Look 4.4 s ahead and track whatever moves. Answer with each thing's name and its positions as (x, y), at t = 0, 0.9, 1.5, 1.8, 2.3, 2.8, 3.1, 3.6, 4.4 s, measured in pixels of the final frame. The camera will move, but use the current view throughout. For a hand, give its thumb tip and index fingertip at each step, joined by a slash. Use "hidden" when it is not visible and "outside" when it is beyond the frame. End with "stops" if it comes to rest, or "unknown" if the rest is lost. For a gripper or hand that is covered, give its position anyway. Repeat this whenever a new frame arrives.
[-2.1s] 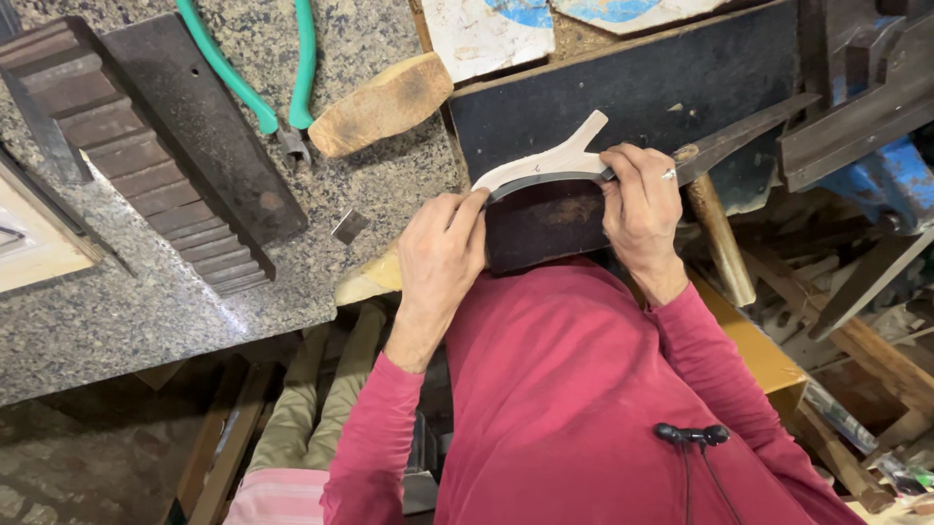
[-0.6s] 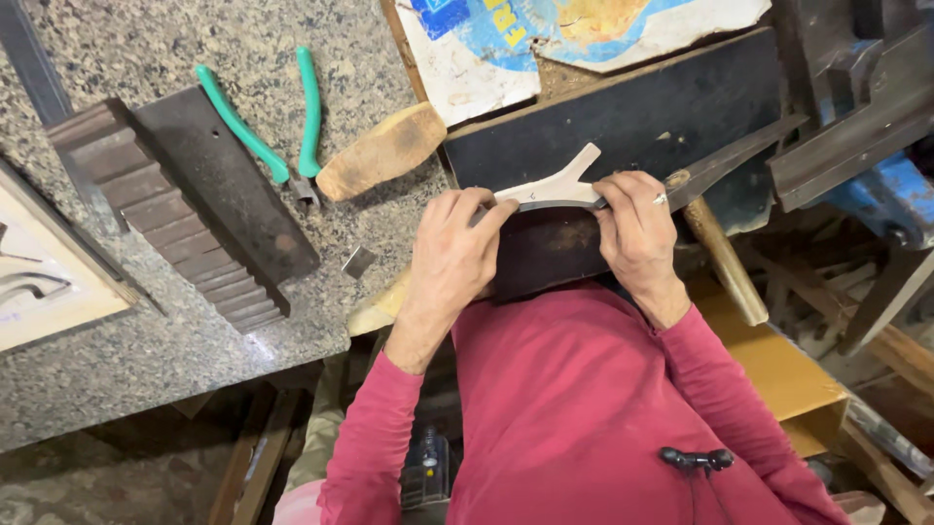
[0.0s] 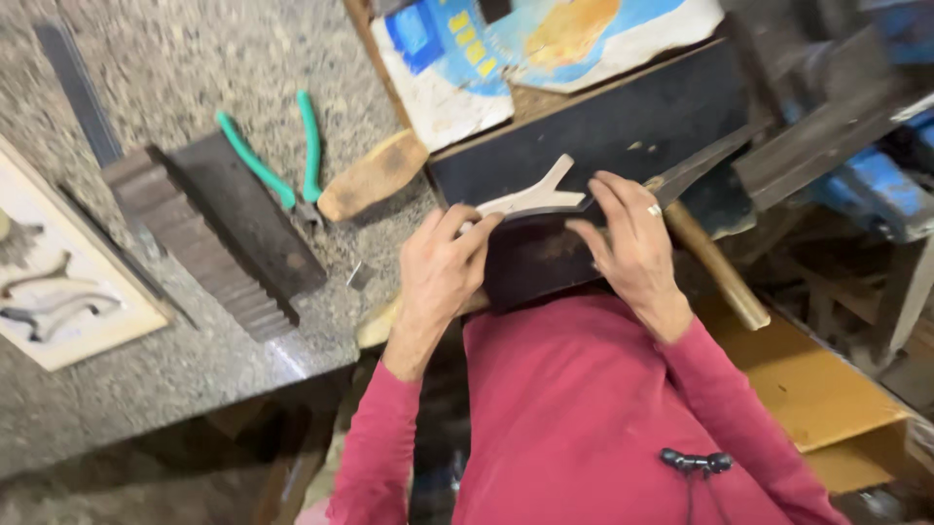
curved dark steel strip: (534, 211) outside outside outside (568, 221) (526, 229) (525, 215) (526, 211) (509, 203)
Y-shaped pale wooden template: (528, 198) (528, 198) (528, 198) (528, 198) (528, 198) (528, 198) (520, 201) (522, 199) (511, 189)
long steel lever of the bender: (912, 303) (860, 300) (836, 286) (840, 291) (877, 289) stops
left hand: (483, 236)/(498, 215) (783, 28)/outside (749, 37)/outside (803, 40)/outside (554, 237)/(572, 217) (474, 246)/(491, 231) (474, 236)/(487, 221) (482, 220)/(488, 213) (468, 233)/(461, 206)
right hand: (581, 221)/(599, 186) (895, 358)/(909, 365) (853, 341)/(872, 340) (851, 344)/(866, 345) (755, 258)/(804, 231) (577, 231)/(575, 190) (571, 219)/(571, 194) (569, 222)/(568, 192) (564, 204)/(554, 177)

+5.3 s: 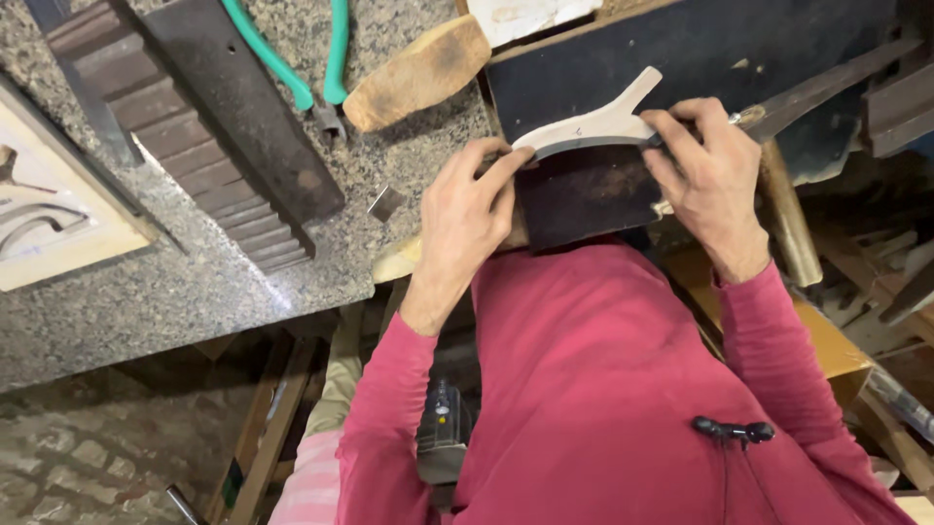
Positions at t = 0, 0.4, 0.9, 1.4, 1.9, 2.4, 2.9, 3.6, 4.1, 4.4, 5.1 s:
curved dark steel strip: (581, 143) (582, 145) (642, 174) outside outside outside outside outside outside outside outside
Y-shaped pale wooden template: (587, 127) (585, 128) (594, 148) stops
long steel lever of the bender: (912, 292) (912, 292) (912, 292) (912, 292) (873, 289) (855, 287) (853, 278) (865, 279) (856, 281) (856, 270) (930, 292)
left hand: (508, 182)/(526, 154) (505, 182)/(527, 153) (564, 228)/(586, 180) (796, 322)/(844, 268) outside outside outside outside outside outside outside
right hand: (645, 153)/(649, 122) (644, 152)/(646, 121) (744, 174)/(748, 146) outside (864, 347)/(882, 347) (880, 356)/(891, 362) (870, 347)/(882, 350) (875, 348)/(894, 348) (873, 344)/(896, 345) (867, 345)/(885, 349) outside

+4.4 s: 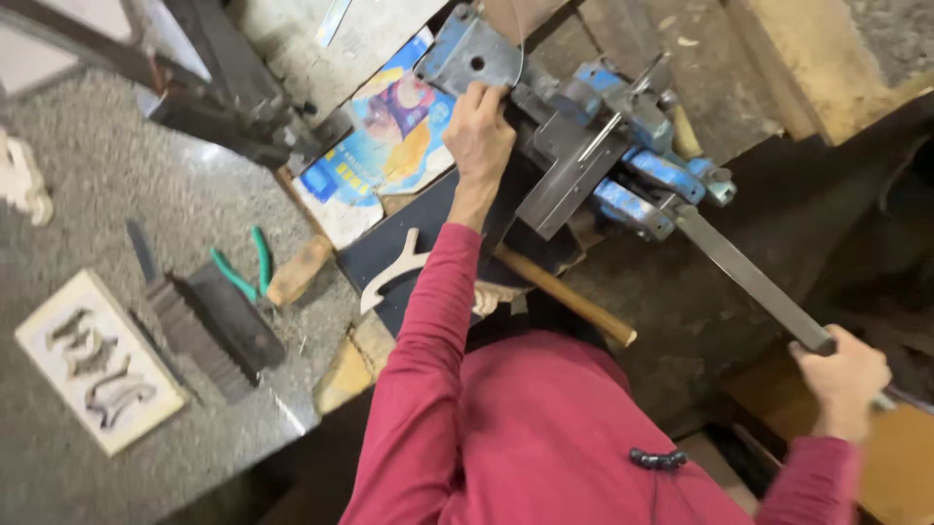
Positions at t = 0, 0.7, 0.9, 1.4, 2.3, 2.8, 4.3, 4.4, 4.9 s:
curved dark steel strip: (521, 51) (505, 121) (480, 215) (377, 290) (396, 284) stops
left hand: (495, 108)/(500, 95) (480, 184)/(477, 170) (433, 274)/(438, 255) (360, 331)/(352, 325) (375, 323)/(366, 321) (379, 321)/(370, 320) (373, 319)/(363, 302) stops
right hand: (797, 346)/(822, 345) (709, 267)/(741, 242) (547, 232)/(557, 185) (430, 281)/(417, 266) (434, 273)/(422, 257) (440, 270)/(424, 253) (439, 269)/(425, 260) (439, 269)/(424, 260) (437, 264)/(417, 252)

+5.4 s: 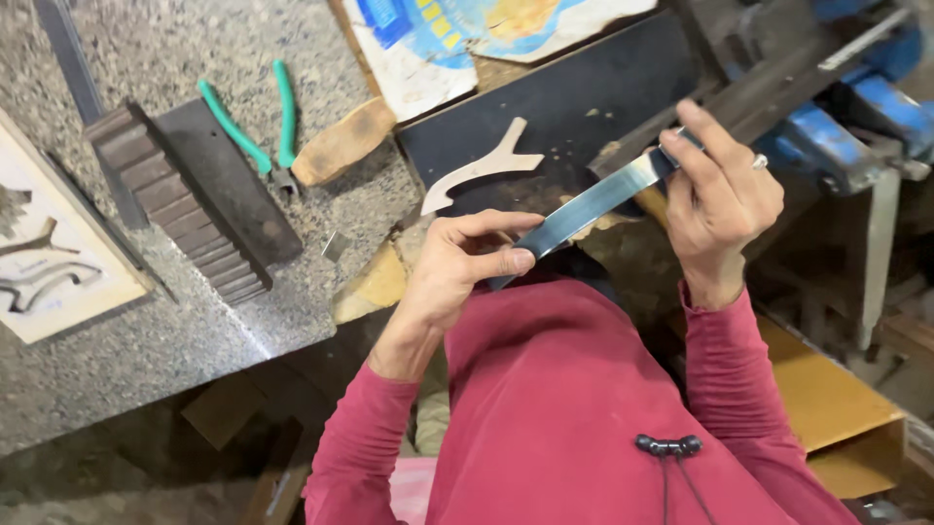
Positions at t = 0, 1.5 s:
curved dark steel strip: (591, 204) outside
long steel lever of the bender: (877, 255) (782, 270)
left hand: (532, 264)/(539, 221) outside
right hand: (683, 151)/(675, 125) (810, 322)/(826, 322)

